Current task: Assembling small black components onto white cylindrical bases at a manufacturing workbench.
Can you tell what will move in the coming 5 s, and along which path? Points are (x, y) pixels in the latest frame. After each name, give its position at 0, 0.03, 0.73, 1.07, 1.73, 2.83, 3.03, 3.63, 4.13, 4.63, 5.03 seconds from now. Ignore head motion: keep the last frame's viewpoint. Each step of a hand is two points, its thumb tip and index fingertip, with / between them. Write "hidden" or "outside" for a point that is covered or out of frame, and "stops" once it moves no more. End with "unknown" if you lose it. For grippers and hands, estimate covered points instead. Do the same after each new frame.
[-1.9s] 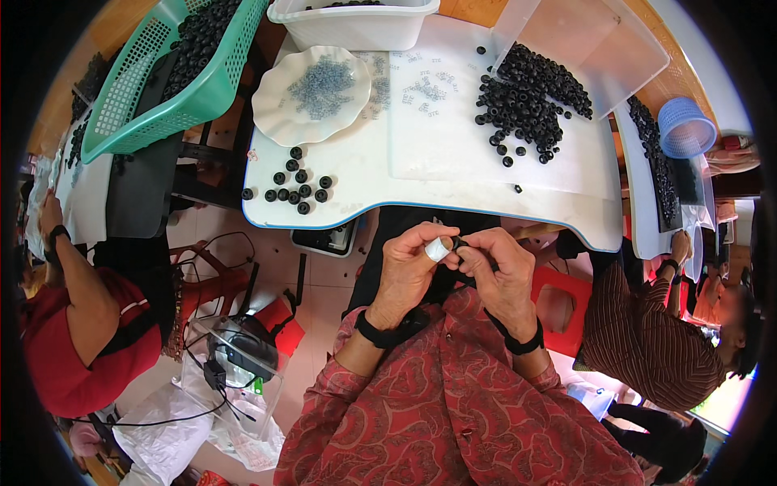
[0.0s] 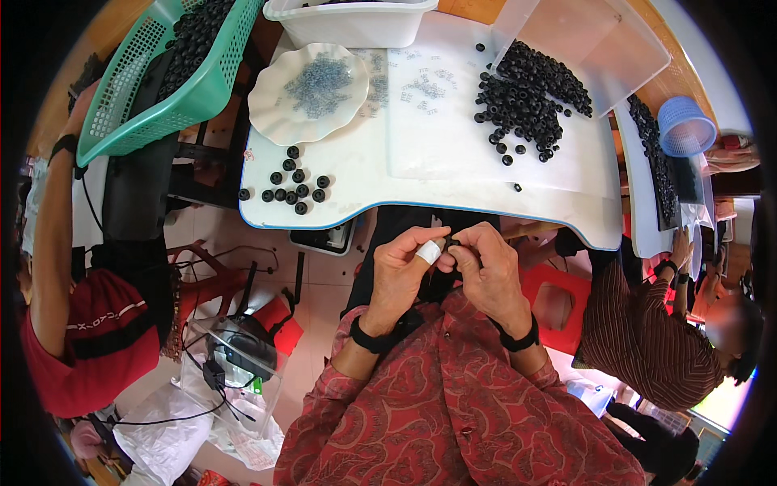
left hand: (438, 245)/(446, 231) (437, 245)/(446, 231) (435, 246)/(446, 233) (436, 251)/(449, 238) (436, 245)/(445, 231) (432, 247)/(442, 233) (434, 251)/(444, 238) (442, 259)/(443, 251) (443, 265)/(448, 260) (440, 258)/(454, 255) (436, 251)/(449, 245)
right hand: (459, 244)/(464, 242) (459, 244)/(464, 241) (460, 250)/(468, 244) (458, 254)/(469, 246) (458, 249)/(459, 241) (455, 249)/(459, 243) (454, 256)/(461, 247) (451, 268)/(461, 259) (452, 273)/(460, 267) (450, 265)/(458, 256) (447, 261)/(449, 250)

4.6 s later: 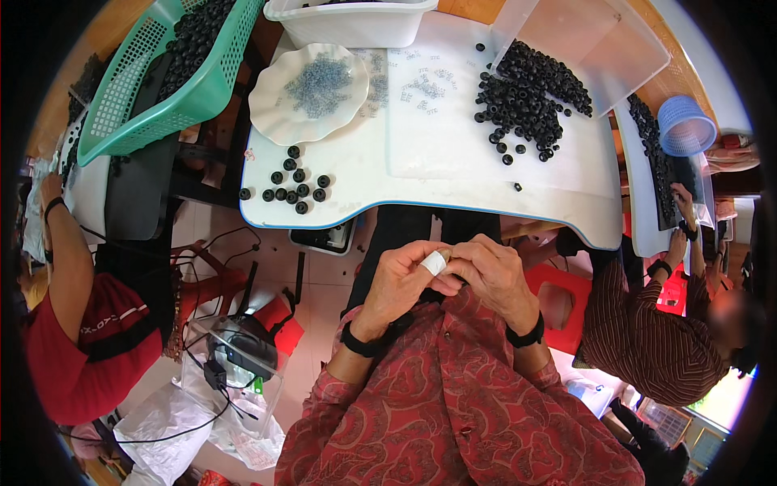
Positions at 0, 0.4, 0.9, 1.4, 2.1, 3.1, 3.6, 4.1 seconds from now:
left hand: (440, 256)/(454, 252) (436, 249)/(449, 243) (438, 248)/(448, 239) (441, 251)/(450, 239) (446, 254)/(451, 239) (448, 255)/(455, 238) (448, 255)/(455, 241) (456, 259)/(456, 236)
right hand: (450, 263)/(458, 254) (447, 259)/(449, 248) (448, 257)/(450, 246) (450, 255)/(451, 248) (436, 253)/(440, 230) (430, 259)/(446, 224) (427, 251)/(441, 225) (478, 236)/(459, 222)

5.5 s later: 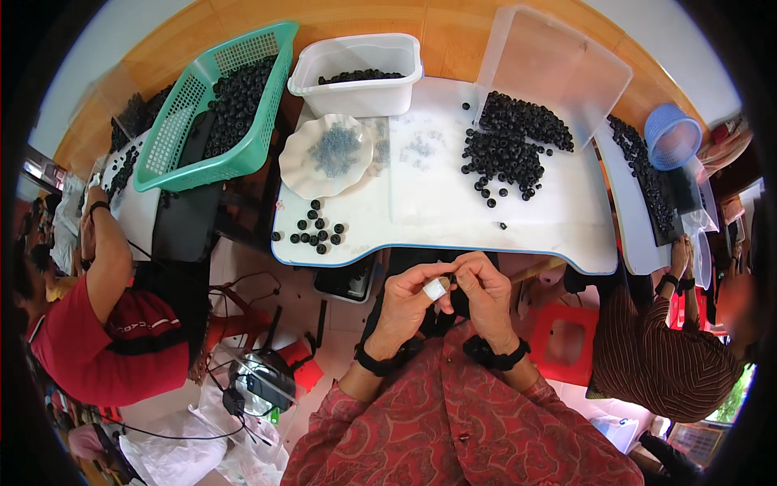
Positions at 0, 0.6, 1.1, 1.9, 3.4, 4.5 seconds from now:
black round plastic wheel: (452, 281) (410, 184) hidden hidden hidden hidden
black round plastic wheel: (490, 203) (490, 203) (490, 203) (490, 203) (415, 227) (420, 225)
left hand: (444, 282)/(452, 265) (401, 186)/(407, 177) (363, 74)/(364, 71) (422, 230)/(424, 216) (415, 229)/(418, 214) (414, 229)/(419, 211)
right hand: (460, 271)/(457, 275) (465, 264)/(461, 268) (467, 265)/(466, 270) (496, 217)/(499, 206) (443, 193)/(440, 172) (448, 206)/(450, 203)

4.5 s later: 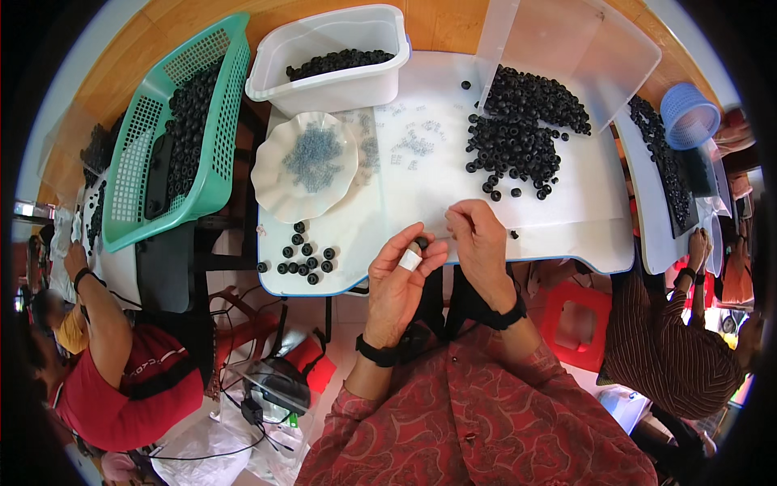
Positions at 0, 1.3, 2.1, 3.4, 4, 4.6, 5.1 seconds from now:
black round plastic wheel: (421, 243) (443, 255) (443, 261) (442, 255) stops
left hand: (415, 250)/(420, 227) (436, 261)/(440, 243) (433, 263)/(443, 251) (433, 258)/(442, 241) stops
right hand: (453, 214)/(456, 211) (458, 260)/(461, 242) (460, 258)/(459, 246) (509, 198)/(507, 182) (489, 196)/(496, 186) (491, 198)/(486, 185) (491, 196)/(486, 182)

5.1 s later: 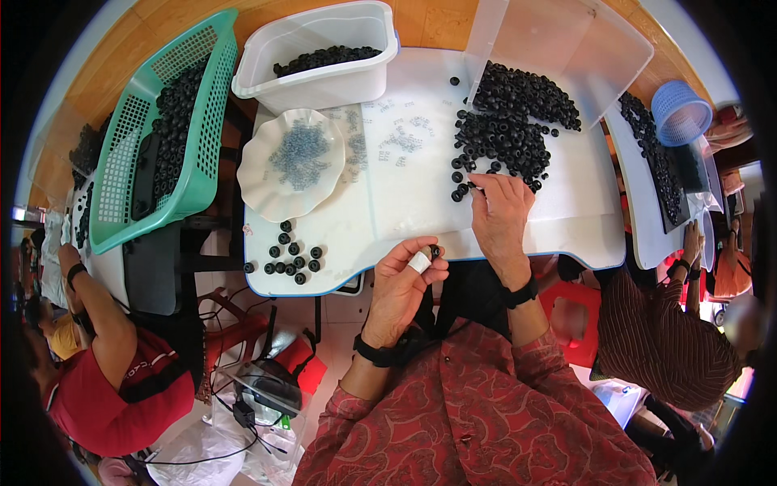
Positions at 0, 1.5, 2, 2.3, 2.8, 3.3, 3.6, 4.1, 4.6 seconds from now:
black round plastic wheel: (433, 250) (426, 244) (418, 226) stops
left hand: (424, 254)/(433, 239) (415, 242)/(418, 230) (390, 210)/(391, 202) (396, 181)/(396, 167) (392, 186)/(396, 162) (395, 186)/(398, 165) (395, 182)/(398, 157) (391, 179)/(393, 167) (391, 189)/(392, 181)
right hand: (481, 192)/(476, 178) (435, 249)/(430, 237) (425, 234)/(427, 224) (421, 235)/(426, 224) (421, 238)/(428, 223) (424, 239)/(428, 223) (424, 240)/(429, 223) (430, 245)/(432, 234) (463, 230)/(465, 223)

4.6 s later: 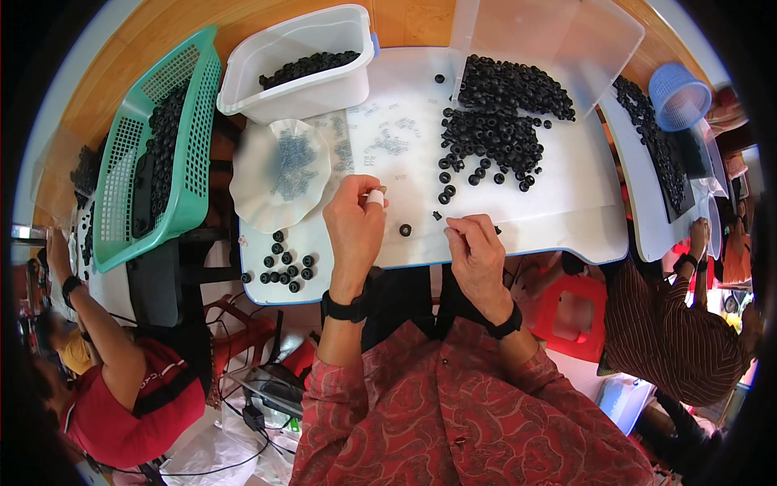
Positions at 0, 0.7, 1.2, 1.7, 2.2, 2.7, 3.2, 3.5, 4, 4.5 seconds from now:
black round plastic wheel: (404, 230) (404, 230) (404, 230) (404, 230) (404, 230) (404, 230) (402, 232) (401, 234) (398, 237) (388, 246)
small black plastic insert: (437, 215) (437, 215) (437, 215) (437, 215) (433, 214) (432, 214) (436, 218) (437, 223) (428, 233) (437, 211)
left hand: (377, 195)/(378, 187) (381, 200)/(386, 190) (377, 201)/(380, 191) (375, 205)/(379, 196) (378, 209)/(382, 199) (388, 243)/(394, 214) (406, 248)/(415, 226) (407, 243)/(416, 226) (391, 239)/(397, 224) (381, 251)/(387, 234)
right hand: (453, 232)/(454, 224) (454, 208)/(451, 195) (453, 209)/(455, 198) (450, 219)/(450, 211) (441, 223)/(444, 215) (440, 224)/(442, 213) (441, 224)/(444, 218) (443, 229)/(447, 221) (435, 242)/(434, 231) (436, 225)/(436, 213)

